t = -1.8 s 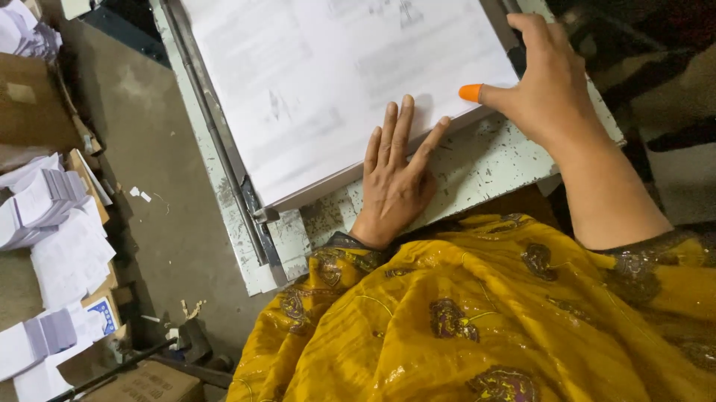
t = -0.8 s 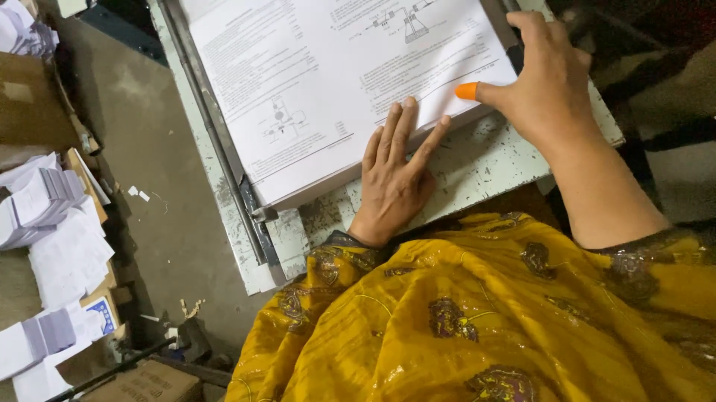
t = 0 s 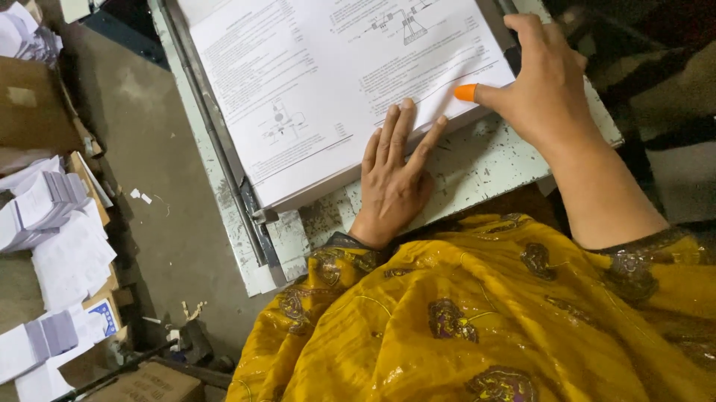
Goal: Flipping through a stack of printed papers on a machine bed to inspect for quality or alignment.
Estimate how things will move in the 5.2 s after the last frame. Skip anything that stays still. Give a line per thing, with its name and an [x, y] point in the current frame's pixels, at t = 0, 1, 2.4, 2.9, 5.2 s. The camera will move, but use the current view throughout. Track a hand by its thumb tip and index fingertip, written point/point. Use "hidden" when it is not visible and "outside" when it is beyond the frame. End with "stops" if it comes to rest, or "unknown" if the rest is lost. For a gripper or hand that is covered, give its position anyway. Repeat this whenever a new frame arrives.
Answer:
stack of printed paper sheets: [338, 70] [340, 70] [339, 70] [339, 70] [341, 48]

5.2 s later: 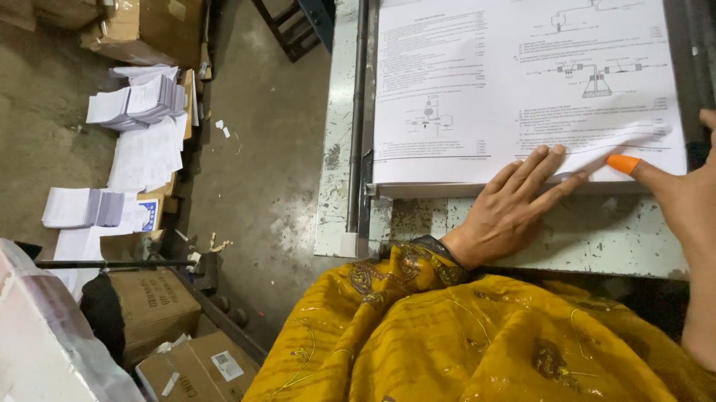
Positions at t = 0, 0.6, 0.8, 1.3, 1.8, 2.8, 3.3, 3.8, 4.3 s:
stack of printed paper sheets: [520, 78] [509, 92] [510, 99] stops
right hand: [625, 158]/[703, 111] [628, 169]/[706, 109] [631, 169]/[705, 116] [633, 174]/[706, 114] [631, 172]/[705, 116] [629, 168]/[701, 117] [629, 169]/[703, 117] [633, 170]/[703, 117] [629, 165]/[702, 117]

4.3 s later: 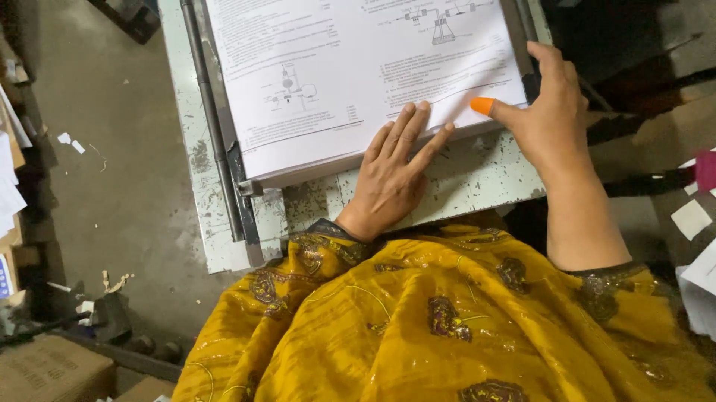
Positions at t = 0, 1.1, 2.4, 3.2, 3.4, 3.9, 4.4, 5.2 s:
stack of printed paper sheets: [362, 56] [366, 59] [364, 57] [368, 57] [370, 42] [373, 30] [368, 30] [357, 33]

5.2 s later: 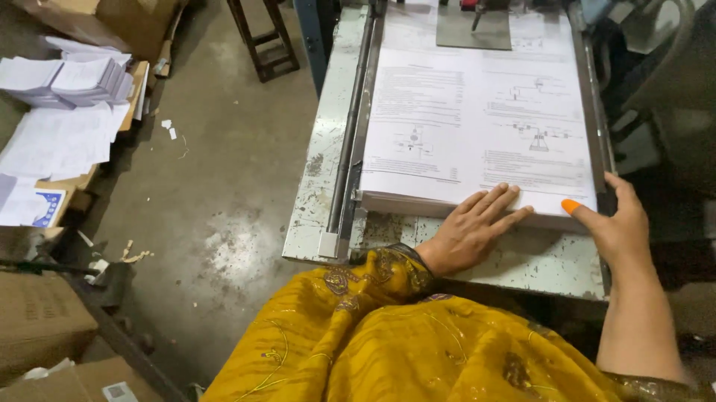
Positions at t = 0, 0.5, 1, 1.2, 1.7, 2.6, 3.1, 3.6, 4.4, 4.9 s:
right hand: [570, 204]/[605, 174] [568, 203]/[610, 170] [591, 179]/[616, 149] [584, 208]/[582, 160] outside/[687, 393] [600, 203]/[642, 164] [571, 206]/[611, 174] [572, 205]/[614, 177] [570, 205]/[614, 175] [564, 200]/[612, 176]

